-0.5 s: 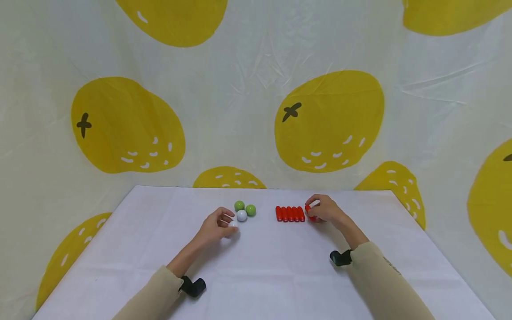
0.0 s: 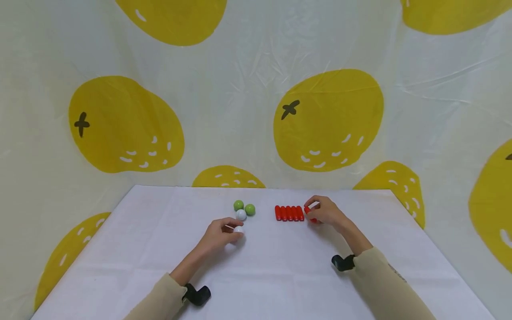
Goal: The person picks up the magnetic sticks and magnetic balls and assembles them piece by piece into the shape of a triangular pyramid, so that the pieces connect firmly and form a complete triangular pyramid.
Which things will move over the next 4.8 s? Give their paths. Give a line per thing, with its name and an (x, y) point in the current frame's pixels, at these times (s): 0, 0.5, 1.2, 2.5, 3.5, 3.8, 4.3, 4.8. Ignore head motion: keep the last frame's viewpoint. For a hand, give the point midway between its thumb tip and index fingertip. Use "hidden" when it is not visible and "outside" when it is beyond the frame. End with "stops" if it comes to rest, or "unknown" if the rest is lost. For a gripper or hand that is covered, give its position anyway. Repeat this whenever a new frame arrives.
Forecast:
white magnetic ball: (238, 232) (240, 235) (243, 239) (244, 246) stops
red magnetic stick: (310, 214) (306, 217) (286, 222) (264, 243) (257, 250) stops
left hand: (247, 231) (249, 235) (251, 240) (251, 246) (250, 249) stops
right hand: (311, 212) (306, 215) (288, 224) (265, 245) (260, 250) (261, 249) (262, 244) (258, 225)

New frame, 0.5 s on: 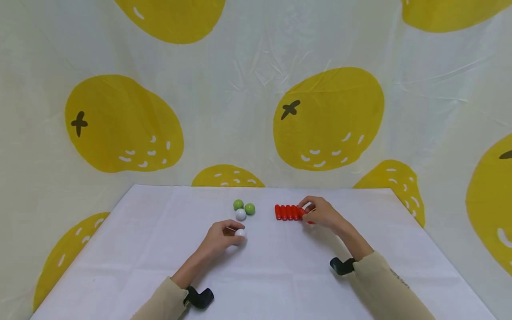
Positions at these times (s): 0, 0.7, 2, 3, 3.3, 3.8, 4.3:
white magnetic ball: (240, 235) (243, 239) (244, 246) stops
red magnetic stick: (306, 216) (286, 222) (264, 243) (257, 249) stops
left hand: (248, 235) (251, 239) (251, 246) (249, 249) stops
right hand: (306, 215) (288, 224) (265, 244) (260, 250) (261, 249) (262, 243) (258, 225)

